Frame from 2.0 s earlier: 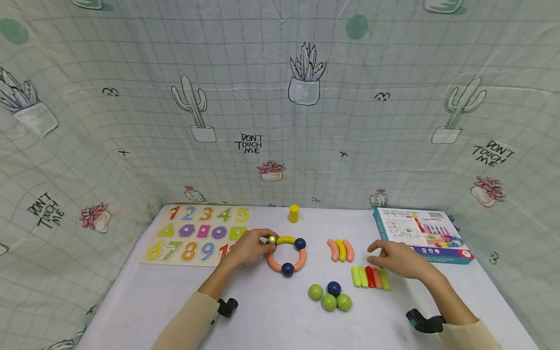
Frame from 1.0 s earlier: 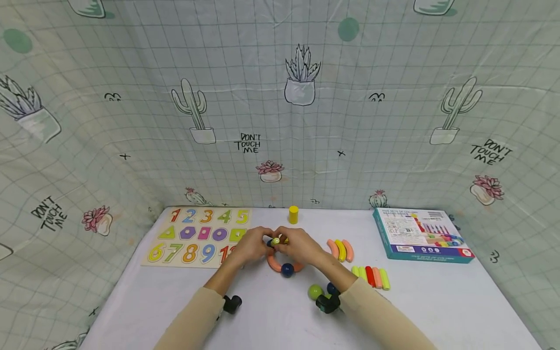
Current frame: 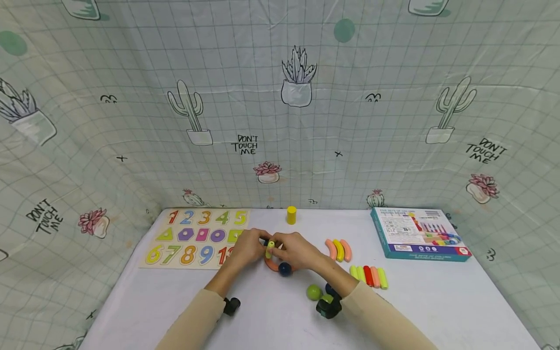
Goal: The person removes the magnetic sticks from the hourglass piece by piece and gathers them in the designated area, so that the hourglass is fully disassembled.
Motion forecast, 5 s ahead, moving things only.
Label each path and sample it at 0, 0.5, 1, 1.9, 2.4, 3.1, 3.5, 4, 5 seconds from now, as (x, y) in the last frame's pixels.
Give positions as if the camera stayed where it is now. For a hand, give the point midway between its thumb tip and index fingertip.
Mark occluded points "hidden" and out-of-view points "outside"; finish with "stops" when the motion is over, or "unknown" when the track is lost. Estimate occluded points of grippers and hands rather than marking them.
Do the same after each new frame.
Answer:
lime green straight magnetic stick: (270, 249) (284, 244) (345, 245) (393, 281) stops
yellow curved magnetic stick: (282, 239) (282, 239) (282, 239) (282, 239) (282, 239) (282, 239) (284, 243) (287, 244) (295, 247)
dark blue magnetic ball: (298, 244) (298, 244) (298, 244) (298, 244) (298, 244) (298, 244) (297, 253) (300, 257) (297, 263)
pink curved magnetic stick: (297, 262) (297, 262) (297, 262) (297, 262) (297, 262) (297, 262) (289, 269) (290, 272) (285, 277)
dark blue magnetic ball: (284, 269) (284, 269) (284, 269) (284, 269) (284, 269) (284, 269) (274, 273) (273, 272) (267, 274)
right hand: (271, 248) (284, 243) (342, 241) (387, 274) (386, 273) (387, 269) (345, 251) (295, 245) (294, 243)

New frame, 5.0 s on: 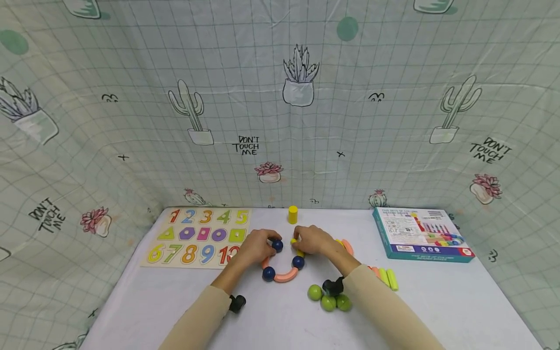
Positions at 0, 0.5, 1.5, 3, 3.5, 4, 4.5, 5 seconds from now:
yellow curved magnetic stick: (297, 247) (294, 247) (327, 229) (356, 250) (353, 251) (349, 251) stops
right hand: (295, 242) (295, 249) (329, 230) (356, 243) (352, 244) (349, 244) (331, 235) (294, 262)

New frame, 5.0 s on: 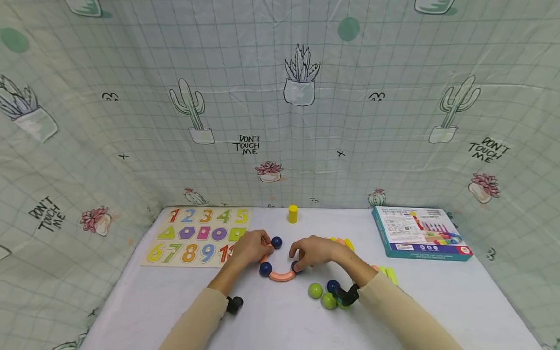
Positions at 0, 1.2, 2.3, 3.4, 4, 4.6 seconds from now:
dark blue magnetic ball: (296, 266) (304, 256) (320, 280) (320, 283) hidden hidden
left hand: (275, 246) (280, 256) (279, 257) (278, 252) (273, 253) (271, 255)
right hand: (294, 261) (304, 256) (319, 276) (290, 271) (285, 278) (286, 277)

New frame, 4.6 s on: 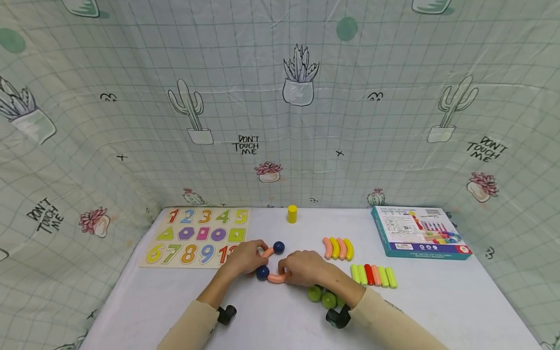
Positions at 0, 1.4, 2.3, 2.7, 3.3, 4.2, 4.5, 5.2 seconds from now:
pink curved magnetic stick: (279, 278) (280, 275) (280, 276) (280, 277) (280, 277) (280, 275) (284, 277) (297, 256)
right hand: (286, 277) (287, 274) (285, 274) (285, 275) (285, 277) (281, 275) (282, 276) (297, 257)

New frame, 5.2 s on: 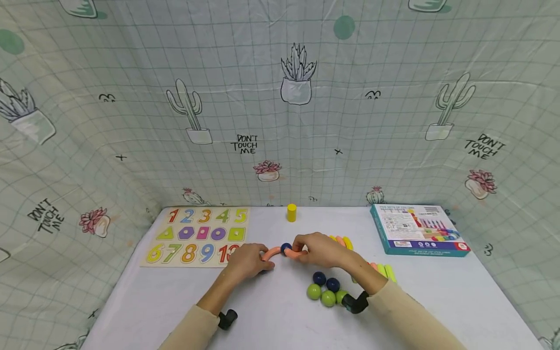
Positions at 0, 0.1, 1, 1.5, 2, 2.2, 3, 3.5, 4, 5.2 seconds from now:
pink curved magnetic stick: (296, 254) (298, 252) (334, 227) (356, 240) (358, 247) stops
dark blue magnetic ball: hidden hidden hidden hidden hidden hidden (268, 271) (283, 278) (283, 279) (300, 279)
pink curved magnetic stick: (271, 252) (271, 253) (271, 252) (271, 252) (272, 252) (271, 252) (273, 253) (279, 262) (276, 261) (273, 261)
right hand: (296, 255) (299, 252) (332, 226) (354, 239) (357, 243) (355, 243) (335, 234) (291, 271) (283, 280) (300, 279)

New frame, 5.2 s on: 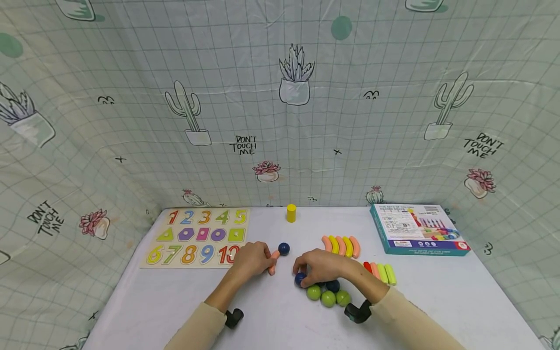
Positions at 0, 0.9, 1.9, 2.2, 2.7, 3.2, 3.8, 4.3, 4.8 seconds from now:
dark blue magnetic ball: (283, 249) (283, 249) (283, 243) (282, 243) (287, 248) (291, 252) (303, 251) (312, 268) (312, 273)
pink curved magnetic stick: (273, 262) (276, 262) (276, 257) (275, 256) (275, 251) (278, 255) (277, 248) (299, 249) (311, 247)
left hand: (275, 260) (275, 264) (277, 256) (276, 248) (280, 249) (284, 256) (280, 249) (300, 245) (312, 243)
right hand: (300, 279) (301, 279) (293, 263) (290, 260) (290, 247) (293, 251) (304, 251) (311, 266) (313, 269)

